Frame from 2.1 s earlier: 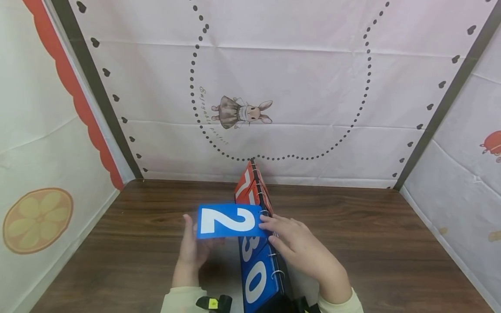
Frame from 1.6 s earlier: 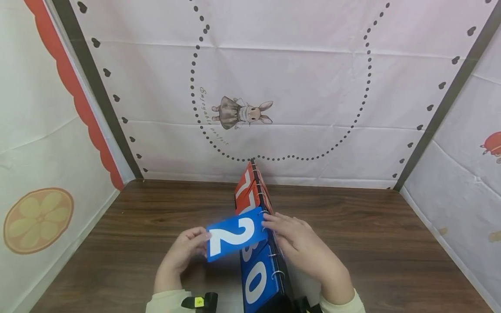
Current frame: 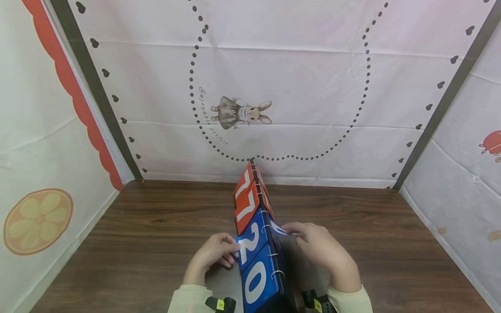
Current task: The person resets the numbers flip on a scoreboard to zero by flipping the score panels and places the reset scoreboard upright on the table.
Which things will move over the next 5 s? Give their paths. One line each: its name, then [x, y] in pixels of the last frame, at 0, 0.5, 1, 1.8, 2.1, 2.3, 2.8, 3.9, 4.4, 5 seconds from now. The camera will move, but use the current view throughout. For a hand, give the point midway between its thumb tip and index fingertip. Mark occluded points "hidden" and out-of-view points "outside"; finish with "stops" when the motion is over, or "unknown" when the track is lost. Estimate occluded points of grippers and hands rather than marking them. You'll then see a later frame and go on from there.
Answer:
blue number 1/2 card: [277, 229] [296, 207] [293, 205] [233, 232] [233, 230] [237, 236] [248, 241] [252, 245] stops
blue number 0/1 card: hidden hidden hidden hidden hidden hidden hidden [280, 227] [291, 213] [286, 201]
left hand: [230, 244] [230, 242] [244, 232] unknown
right hand: [279, 232] [303, 200] [280, 221] [253, 230] [254, 229] [260, 222] [270, 234] [275, 230] [294, 205] [299, 198]

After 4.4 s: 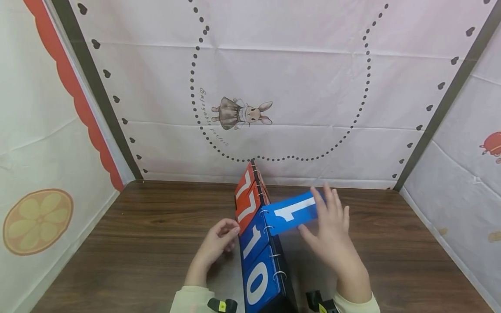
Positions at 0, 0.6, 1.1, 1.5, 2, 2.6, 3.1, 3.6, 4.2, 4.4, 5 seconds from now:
blue number 0/1 card: [292, 213] [287, 201] [256, 204] [245, 204] [238, 208] [230, 221] [235, 215] [234, 227] [245, 244] [247, 246] [249, 255]
left hand: [230, 226] [248, 226] [247, 225] [247, 226] [223, 218] [195, 222] [201, 215] [205, 225] [221, 256] [224, 260] [227, 267]
right hand: [294, 206] [299, 199] [259, 226] [257, 229] [255, 231] [255, 232] [257, 227] [254, 231] [255, 232] [254, 235] [265, 226]

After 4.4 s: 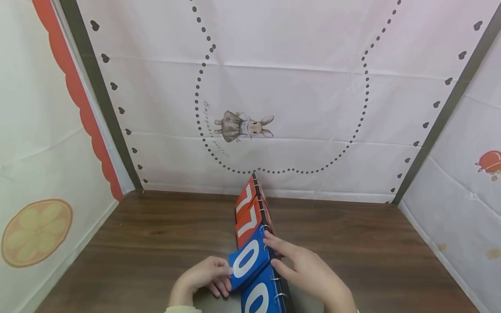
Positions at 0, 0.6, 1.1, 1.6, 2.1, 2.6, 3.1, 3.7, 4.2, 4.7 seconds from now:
red number 6/7 card: hidden hidden [269, 226] [272, 227] [291, 214] [287, 205] [267, 190] [272, 192] [266, 191] [287, 203]
left hand: [224, 272] [227, 280] [229, 276] [244, 209] [247, 220] [247, 223] [246, 222] [244, 222] [245, 219] [250, 222]
right hand: [256, 248] [267, 238] [263, 234] [264, 236] [299, 206] [271, 210] [256, 218] [256, 219] [255, 219] [259, 220]

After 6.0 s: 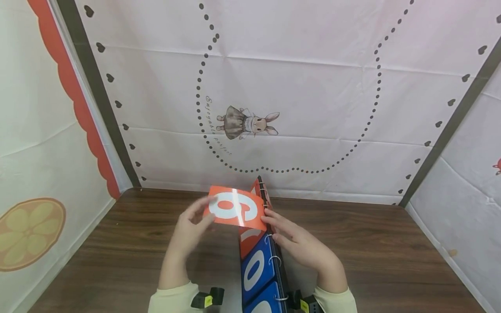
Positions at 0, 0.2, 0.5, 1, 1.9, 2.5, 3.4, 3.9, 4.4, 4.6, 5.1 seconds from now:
red number 6/7 card: [236, 208] [234, 218] [239, 227] [250, 233] [249, 238] [249, 238] [249, 238] [249, 238] [249, 238] [249, 238] hidden
red number 5/6 card: hidden hidden hidden hidden [290, 210] [291, 199] [248, 196] [239, 204] [237, 224] [237, 225] [247, 229]
left hand: [206, 203] [207, 213] [214, 224] [232, 234] [246, 223] [248, 226] [229, 200] [209, 203] [206, 229] [209, 228] [226, 231]
right hand: [256, 226] [256, 224] [265, 222] [267, 229] [284, 213] [285, 205] [256, 224] [255, 226] [265, 218] [271, 219] [268, 230]

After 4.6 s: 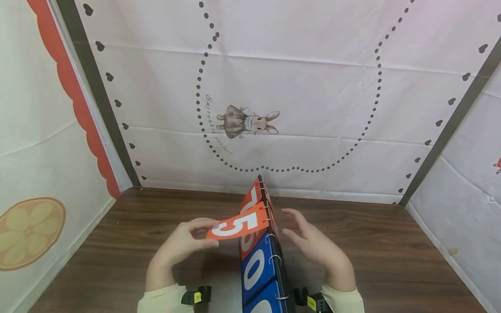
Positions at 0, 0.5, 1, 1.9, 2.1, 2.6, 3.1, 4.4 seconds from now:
red number 5/6 card: [238, 224] [247, 229] [252, 231] [252, 237] [252, 237] [252, 237] [252, 237] hidden
red number 4/5 card: hidden hidden hidden [292, 196] [291, 196] [241, 198] [234, 210] [250, 236]
left hand: [210, 228] [227, 230] [230, 227] [249, 223] [250, 224] [234, 208] [194, 202] [216, 228]
right hand: [271, 219] [269, 229] [267, 231] [305, 196] [281, 207] [255, 226] [256, 226] [267, 229]

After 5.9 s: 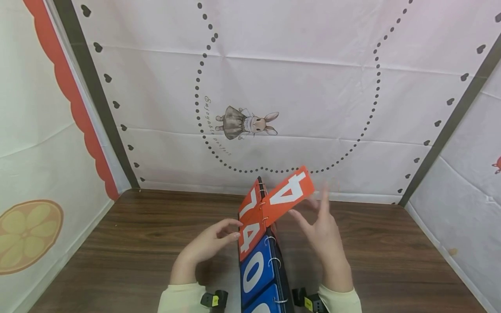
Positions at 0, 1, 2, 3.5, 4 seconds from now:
red number 3/4 card: [287, 195] [245, 198] [240, 224] [251, 235] [251, 235]
red number 3 card: hidden hidden hidden [277, 218] [291, 196]
left hand: [232, 228] [215, 200] [212, 238] [228, 232] [242, 228]
right hand: [293, 197] [255, 224] [258, 222] [276, 225] [298, 195]

